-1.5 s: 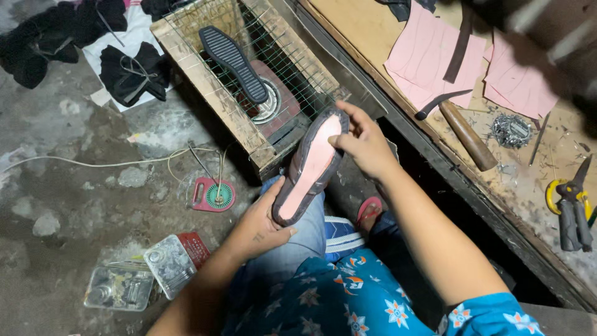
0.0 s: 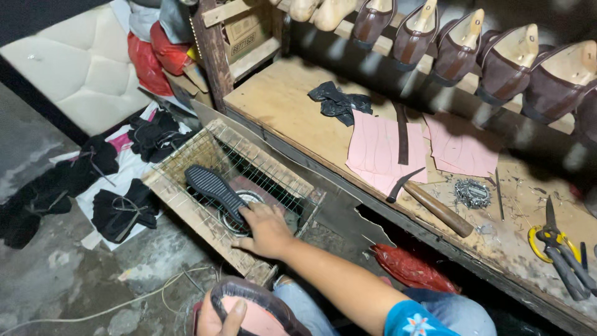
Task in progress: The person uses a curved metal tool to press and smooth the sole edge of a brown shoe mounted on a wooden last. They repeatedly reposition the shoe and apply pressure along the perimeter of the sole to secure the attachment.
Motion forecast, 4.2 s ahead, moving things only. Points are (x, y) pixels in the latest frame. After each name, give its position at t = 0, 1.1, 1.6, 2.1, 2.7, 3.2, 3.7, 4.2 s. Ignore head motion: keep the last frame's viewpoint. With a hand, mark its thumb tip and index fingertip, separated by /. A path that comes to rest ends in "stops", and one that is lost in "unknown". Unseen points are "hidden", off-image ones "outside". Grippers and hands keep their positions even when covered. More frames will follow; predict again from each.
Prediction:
brown shoe on wooden last: (254, 313) (300, 299) hidden hidden (330, 323) (326, 328) stops
black ribbed rubber sole: (217, 192) (439, 309) outside (394, 323) outside outside outside outside
left hand: (242, 292)/(234, 271) (295, 268)/(293, 258) unknown
right hand: (230, 244)/(239, 204) outside/(384, 294) outside/(413, 292) (374, 311)/(366, 292) outside/(348, 328) outside/(345, 324) stops

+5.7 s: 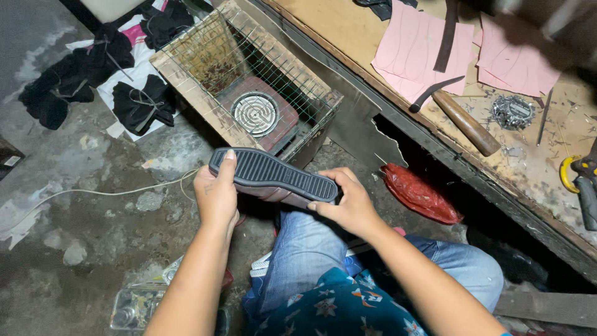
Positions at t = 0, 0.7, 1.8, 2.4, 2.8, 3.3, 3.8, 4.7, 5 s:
brown shoe on wooden last: (271, 187) (267, 225) (305, 223) (306, 221) (310, 232) (307, 234) (312, 232) (307, 204) (309, 204)
black ribbed rubber sole: (273, 175) (270, 237) (318, 234) (318, 242) (320, 251) (320, 251) (315, 256) (310, 215) (311, 212)
left hand: (230, 153)/(239, 159) (252, 257)/(263, 225) (299, 225)/(290, 236) (317, 160)/(324, 169) (322, 181)/(334, 186) (320, 185)/(331, 190) (324, 235)/(326, 198) (313, 216)/(307, 182) (314, 215)/(312, 183)
right hand: (313, 206)/(321, 174) (315, 232)/(305, 205) (342, 194)/(339, 174) (339, 214)/(337, 192) (338, 230)/(339, 209) (336, 230)/(339, 211) (331, 237)/(343, 214) (312, 217)/(310, 200) (315, 214)/(314, 201)

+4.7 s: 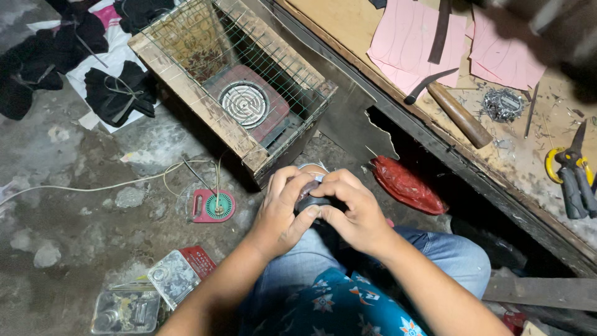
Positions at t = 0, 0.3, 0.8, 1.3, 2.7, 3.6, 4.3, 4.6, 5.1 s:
brown shoe on wooden last: (312, 198) (315, 198) (338, 217) (349, 219) (358, 232) (369, 229) (381, 230) (377, 228) (374, 225)
black ribbed rubber sole: (315, 209) (316, 207) (344, 224) (348, 226) (357, 241) (365, 242) (375, 243) (371, 242) (370, 237)
left hand: (318, 210)/(311, 175) (320, 209)/(318, 176) (344, 226)/(332, 196) (337, 223)/(334, 203) (327, 229)/(328, 218) (323, 228)/(325, 217) (336, 226)/(345, 216) (342, 233)/(343, 217) (348, 235)/(347, 218)
right hand: (317, 211)/(316, 194) (320, 209)/(319, 195) (349, 228)/(338, 203) (347, 221)/(341, 210) (334, 239)/(345, 218) (363, 254)/(376, 222) (373, 241)/(385, 236) (370, 241)/(373, 227) (355, 239)/(365, 228)

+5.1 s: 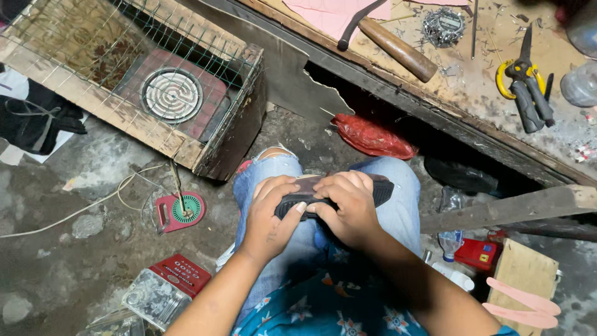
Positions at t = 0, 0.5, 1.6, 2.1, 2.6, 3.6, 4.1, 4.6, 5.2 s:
brown shoe on wooden last: (326, 189) (334, 189) (336, 193) (337, 198) (338, 199) (334, 204) (345, 180) (318, 187) (321, 199)
black ribbed rubber sole: (325, 203) (330, 208) (340, 211) (342, 212) (345, 212) (346, 216) (349, 191) (317, 201) (320, 211)
left hand: (301, 207)/(296, 190) (301, 201)/(297, 187) (333, 210)/(322, 195) (352, 224)/(347, 181) (354, 223)/(347, 186) (370, 228)/(361, 196) (352, 191)/(342, 160) (291, 211)/(285, 178) (325, 206)/(325, 194)
right hand: (310, 209)/(318, 195) (337, 207)/(344, 178) (357, 206)/(364, 191) (356, 211)/(365, 193) (364, 208)/(379, 188) (381, 214)/(402, 194) (361, 236)/(390, 180) (337, 228)/(341, 188) (334, 206)/(343, 200)

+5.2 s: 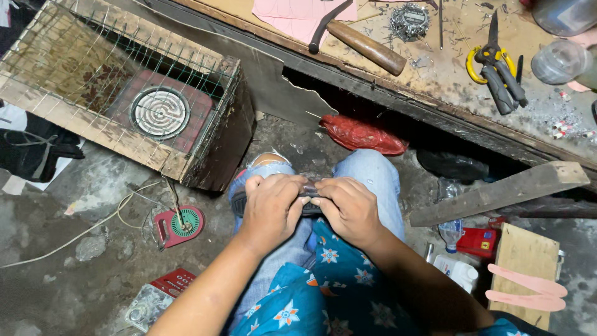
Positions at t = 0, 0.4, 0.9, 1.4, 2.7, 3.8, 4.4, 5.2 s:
brown shoe on wooden last: (300, 194) (305, 195) (305, 198) (304, 195) (293, 193) (287, 195) (280, 196) (283, 197)
black ribbed rubber sole: (300, 205) (305, 206) (305, 210) (299, 209) (294, 208) (291, 211) (283, 213) (284, 213)
left hand: (305, 200)/(303, 189) (305, 203)/(303, 190) (310, 208)/(313, 187) (320, 204)/(312, 196) (287, 212)/(280, 192) (277, 207)/(270, 192) (276, 203)/(270, 196) (273, 214)/(259, 188)
right hand: (315, 200)/(322, 193) (322, 207)/(329, 184) (330, 209)/(337, 196) (340, 213)/(348, 193) (309, 213)/(309, 194) (302, 203)/(308, 187) (289, 207)/(290, 194) (299, 205)/(298, 192)

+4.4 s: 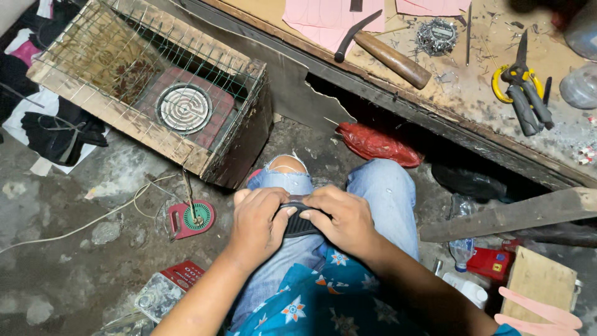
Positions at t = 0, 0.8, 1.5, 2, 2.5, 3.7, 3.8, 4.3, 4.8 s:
brown shoe on wooden last: (296, 203) (297, 204) (334, 195) (342, 193) (330, 211) (321, 219) (318, 219) (314, 218) (309, 210)
black ribbed rubber sole: (298, 220) (298, 220) (342, 206) (347, 207) (335, 224) (323, 232) (321, 232) (316, 232) (308, 224)
left hand: (291, 210)/(286, 202) (287, 220)/(275, 194) (353, 219)/(350, 178) (358, 213)/(357, 175) (338, 234)/(341, 190) (321, 226)/(327, 204) (316, 225)/(323, 206) (307, 224)/(312, 207) (278, 210)/(287, 203)
right hand: (303, 215)/(305, 202) (313, 213)/(312, 200) (347, 215)/(345, 183) (352, 205)/(359, 194) (338, 226)/(346, 205) (326, 226)/(332, 215) (322, 228)/(329, 214) (319, 225)/(325, 214) (303, 223)/(306, 201)

